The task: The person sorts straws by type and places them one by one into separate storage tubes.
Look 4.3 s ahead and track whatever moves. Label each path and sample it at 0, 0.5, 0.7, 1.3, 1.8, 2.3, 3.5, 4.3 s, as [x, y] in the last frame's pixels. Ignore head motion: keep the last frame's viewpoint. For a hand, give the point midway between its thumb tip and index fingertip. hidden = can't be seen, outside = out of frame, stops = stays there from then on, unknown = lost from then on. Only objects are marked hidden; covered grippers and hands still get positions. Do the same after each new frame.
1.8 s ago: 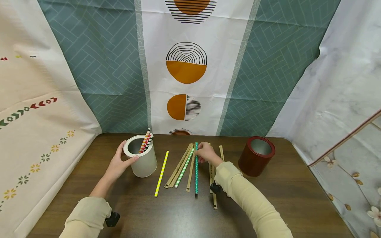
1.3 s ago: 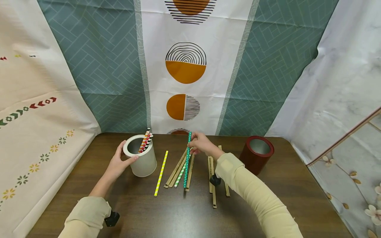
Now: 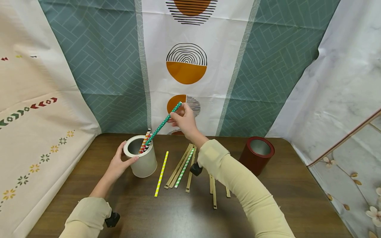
teal polka-dot straw: [163, 124] [157, 131] [155, 134] [150, 142] stops
green and white striped straw: [185, 168] [185, 168] [185, 168] [185, 168] [185, 168] [185, 168] [184, 168] [193, 173]
right hand: [170, 111] [164, 120] [161, 124] [157, 134] [171, 138] [180, 145] [186, 156] [189, 160]

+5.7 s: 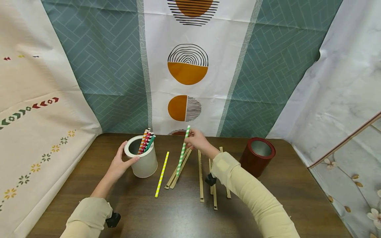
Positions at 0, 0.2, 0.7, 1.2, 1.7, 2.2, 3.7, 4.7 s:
green and white striped straw: [183, 150] [179, 144] [166, 131] [158, 135] [154, 140] [149, 145] stops
yellow straw: [162, 175] [162, 175] [162, 175] [162, 175] [162, 175] [162, 175] [162, 174] [170, 180]
right hand: [184, 139] [181, 131] [174, 121] [162, 128] [157, 136] [161, 144] [159, 168] [167, 171]

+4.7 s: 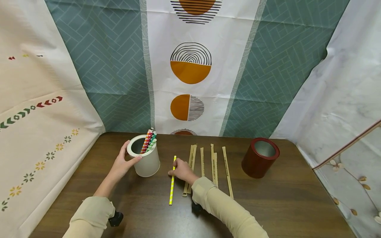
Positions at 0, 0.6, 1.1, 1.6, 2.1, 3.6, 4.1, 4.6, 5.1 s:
yellow straw: [173, 180] [177, 180] [177, 182] [174, 169] [168, 145] [156, 138] [150, 146] stops
right hand: [169, 171] [171, 170] [171, 170] [170, 157] [169, 135] [155, 136] [159, 144] [177, 145] [201, 147]

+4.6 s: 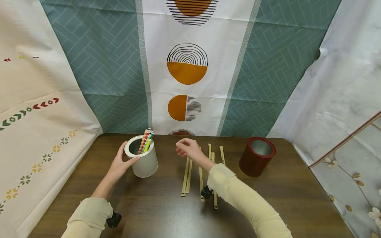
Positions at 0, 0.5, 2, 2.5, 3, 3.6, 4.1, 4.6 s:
left hand: [129, 149] [129, 149] [162, 183] [173, 178] [183, 166] [187, 157] stops
right hand: [174, 145] [198, 147] [265, 146] [267, 149] stops

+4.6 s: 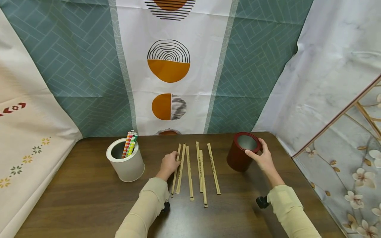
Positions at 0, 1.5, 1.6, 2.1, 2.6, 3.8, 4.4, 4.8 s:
brown paper-wrapped straw: [176, 171] [194, 144] [196, 140] [209, 127] [216, 120] [236, 137] stops
left hand: [177, 158] [193, 131] [196, 129] [203, 119] [210, 115] [225, 132] [207, 141] [194, 145]

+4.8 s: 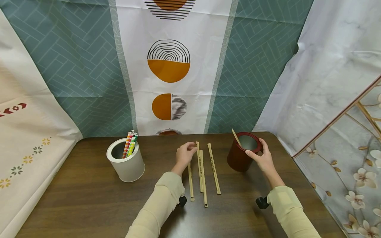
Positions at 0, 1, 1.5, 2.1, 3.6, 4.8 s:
brown paper-wrapped straw: [181, 169] [181, 169] [181, 171] [183, 173] [216, 136] [226, 128]
left hand: [194, 146] [182, 154] [181, 156] [186, 159] [210, 125] [218, 123]

